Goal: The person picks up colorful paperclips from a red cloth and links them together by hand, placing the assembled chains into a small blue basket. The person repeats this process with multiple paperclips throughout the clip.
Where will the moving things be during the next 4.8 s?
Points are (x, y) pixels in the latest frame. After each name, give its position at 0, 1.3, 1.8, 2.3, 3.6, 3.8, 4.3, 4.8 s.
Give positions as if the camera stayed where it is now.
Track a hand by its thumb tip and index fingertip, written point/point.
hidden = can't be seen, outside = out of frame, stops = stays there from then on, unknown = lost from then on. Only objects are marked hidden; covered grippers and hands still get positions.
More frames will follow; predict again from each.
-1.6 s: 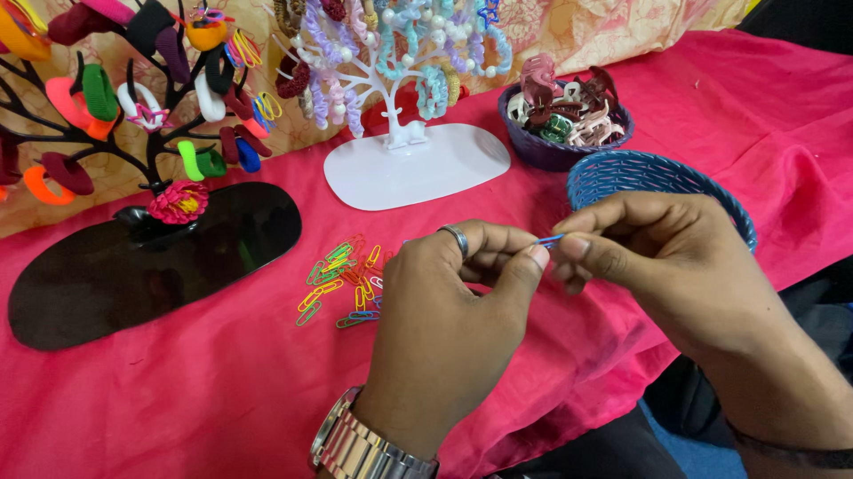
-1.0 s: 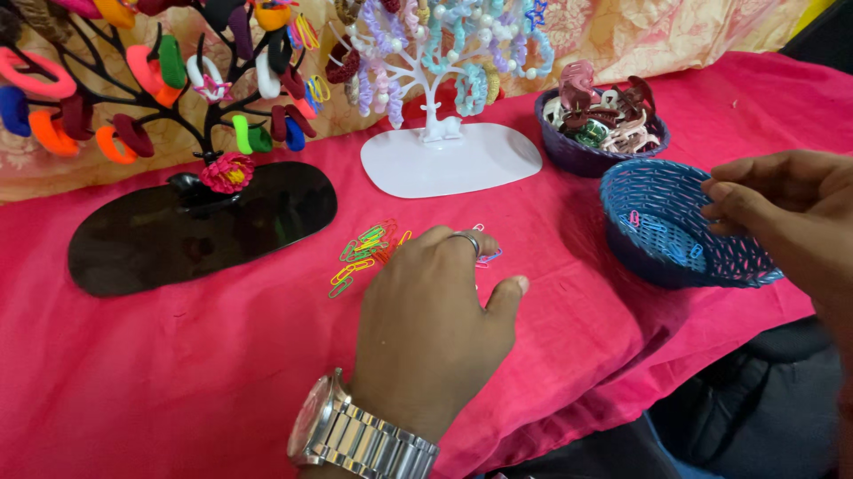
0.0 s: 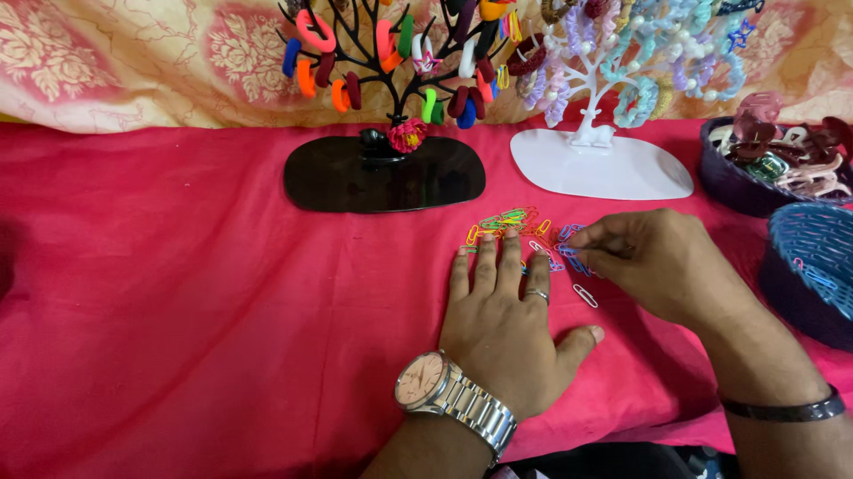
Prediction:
blue paperclip: (572, 245) (733, 231) (744, 250) outside hidden hidden hidden hidden
left hand: (595, 332)/(529, 249) (717, 236)/(701, 232) (747, 252)/(732, 249) outside (635, 289)/(615, 280) (629, 297)/(608, 288) (626, 302)/(602, 289) (686, 252)/(662, 226)
right hand: (582, 258)/(583, 245) (740, 245)/(733, 231) (746, 263)/(730, 257) outside/(845, 314) (695, 279)/(675, 248) (664, 266)/(666, 261) (656, 262)/(671, 255) (664, 263)/(675, 263)

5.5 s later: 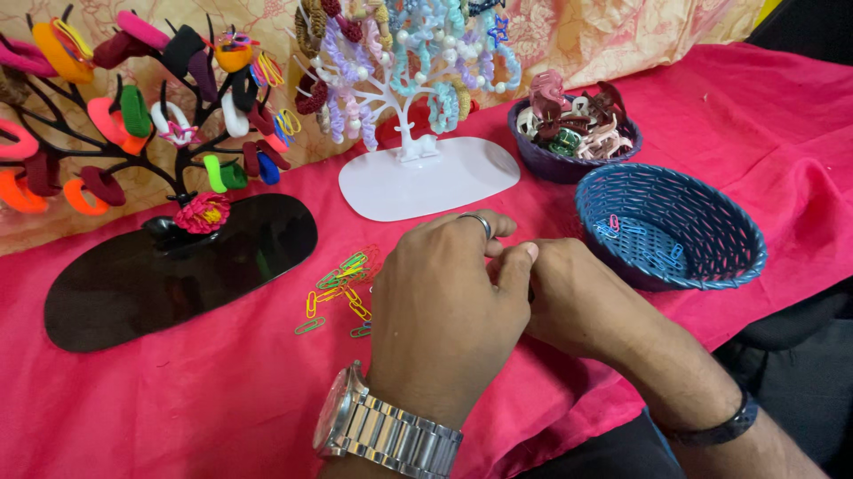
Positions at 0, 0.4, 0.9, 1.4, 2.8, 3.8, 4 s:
blue paperclip: hidden (488, 247) (490, 249) (564, 216) hidden hidden hidden
left hand: (524, 254)/(501, 236) (464, 255)/(441, 244) (474, 242)/(470, 260) (547, 215)/(534, 227) (403, 321)/(359, 287) (354, 404)/(294, 309) (352, 406)/(291, 309)
right hand: (503, 295)/(501, 279) (489, 255)/(484, 259) (512, 238)/(505, 241) (575, 254)/(563, 244) (445, 313)/(452, 266) (369, 355)/(340, 329) (405, 331)/(390, 304)

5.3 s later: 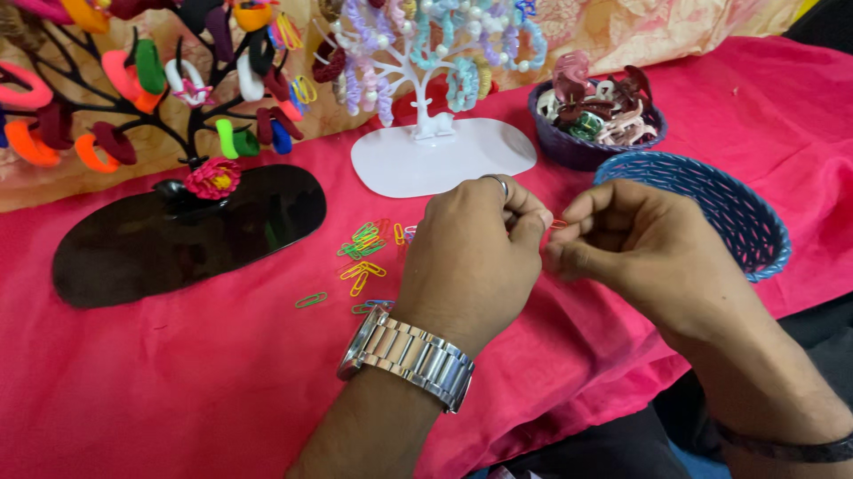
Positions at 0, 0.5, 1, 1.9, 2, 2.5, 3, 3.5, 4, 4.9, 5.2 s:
red paperclip: (557, 224) (613, 235) (670, 246) (670, 246) (670, 246) (670, 246) (670, 246) (670, 246) (670, 246) hidden hidden
red paperclip: hidden hidden hidden (422, 293) (430, 283) (557, 227) hidden hidden hidden hidden hidden
left hand: (545, 211)/(531, 223) (629, 188)/(623, 181) (463, 257)/(451, 256) (404, 292)/(395, 295) (410, 277)/(403, 279) (552, 218)/(539, 233) (637, 171)/(631, 174) (502, 257)/(462, 224) (452, 331)/(412, 285) (415, 402)/(353, 309) (416, 404)/(348, 308)
right hand: (557, 250)/(563, 230) (557, 331)/(580, 319) (507, 292)/(507, 266) (437, 295)/(440, 295) (440, 278)/(443, 282) (564, 225)/(576, 221) (585, 318)/(593, 315) (557, 292)/(573, 280) (458, 285)/(479, 247) (396, 275)/(404, 245) (386, 277)/(393, 249)

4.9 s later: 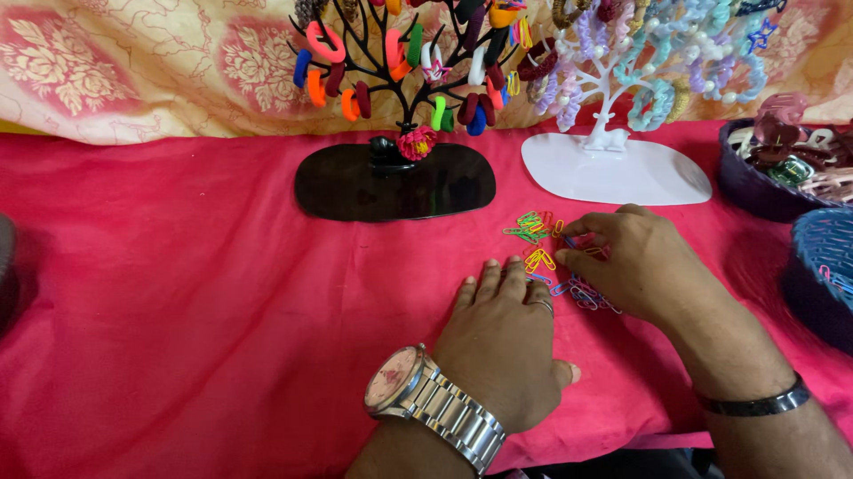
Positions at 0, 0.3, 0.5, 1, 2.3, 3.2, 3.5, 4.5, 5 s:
red paperclip: hidden hidden (539, 249) (571, 241) hidden hidden hidden hidden hidden
left hand: (571, 373)/(528, 274) (571, 374)/(523, 272) (571, 376)/(525, 276) (567, 282)/(539, 255) outside/(852, 252) (829, 202)/(819, 193) (641, 164)/(624, 160) (549, 369)/(486, 265) (557, 376)/(486, 262)
right hand: (564, 259)/(575, 235) (555, 258)/(564, 235) (558, 260)/(552, 240) (585, 254)/(592, 252) (807, 291)/(772, 290) (815, 300)/(829, 294) outside (549, 283)/(557, 255) (524, 260)/(525, 244)

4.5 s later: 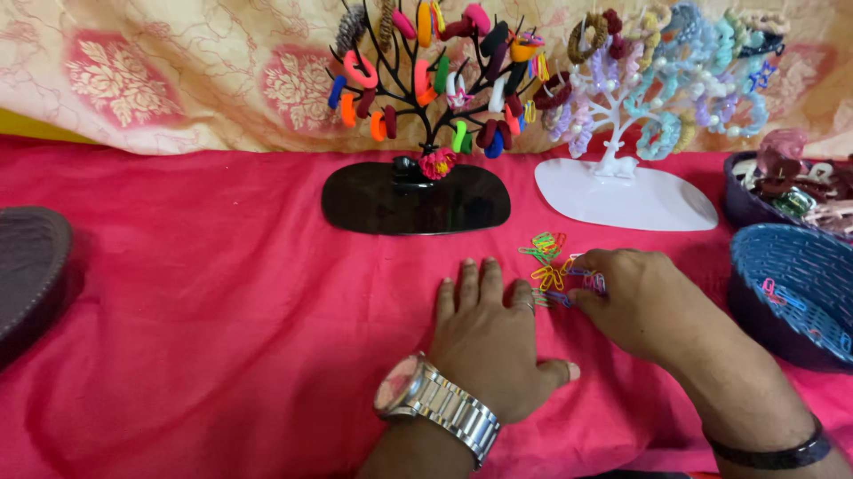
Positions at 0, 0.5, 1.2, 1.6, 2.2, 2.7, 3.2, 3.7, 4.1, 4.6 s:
red paperclip: hidden hidden (627, 249) (685, 257) (718, 227) hidden hidden hidden hidden hidden
left hand: (575, 371)/(518, 272) (583, 377)/(518, 269) (609, 258)/(590, 242) (671, 261)/(643, 244) (713, 212)/(710, 241) (727, 221)/(714, 228) (834, 233)/(812, 234) outside/(837, 220) outside (810, 193)/(807, 185)
right hand: (575, 293)/(583, 268) (553, 270)/(553, 255) (654, 251)/(645, 240) (712, 269)/(705, 256) (733, 248)/(761, 252) (725, 259)/(701, 256) (828, 260)/(796, 267) (793, 281)/(775, 305) (743, 356)/(745, 345) (734, 357)/(726, 354)

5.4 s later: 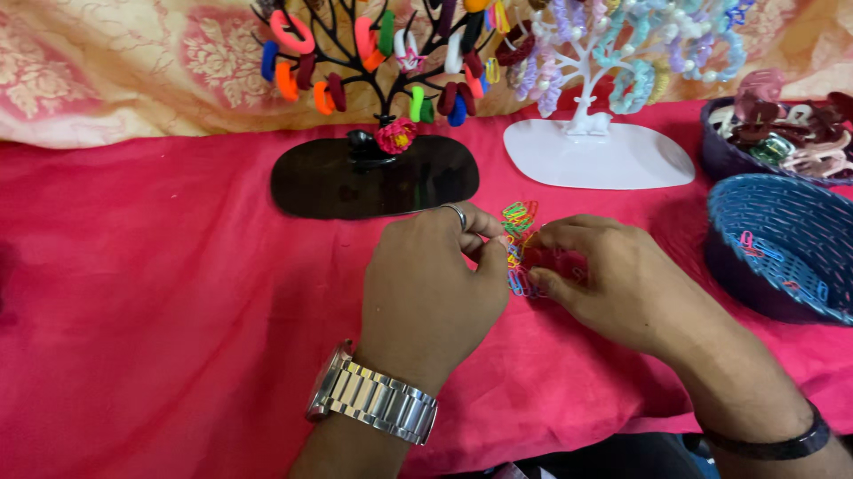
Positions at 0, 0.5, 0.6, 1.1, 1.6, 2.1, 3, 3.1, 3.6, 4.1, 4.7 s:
red paperclip: hidden hidden hidden hidden (400, 263) (386, 253) (531, 235) (573, 234) hidden hidden hidden
left hand: (497, 241)/(489, 237) (417, 269)/(416, 265) (415, 274)/(414, 270) (387, 286)/(387, 282) (374, 300)/(361, 267) (351, 264)/(360, 271) (498, 230)/(515, 237) (536, 238)/(542, 241) (541, 242)/(525, 227) (504, 252)/(495, 254) (496, 278)/(493, 279)
right hand: (533, 276)/(538, 238) (519, 235)/(522, 215) (516, 239)/(512, 220) (494, 241)/(515, 239) (430, 277)/(426, 273) (417, 255)/(412, 256) (557, 243)/(546, 249) (608, 240)/(600, 238) (821, 226)/(825, 206) (720, 248)/(725, 229) (619, 250)/(625, 245)

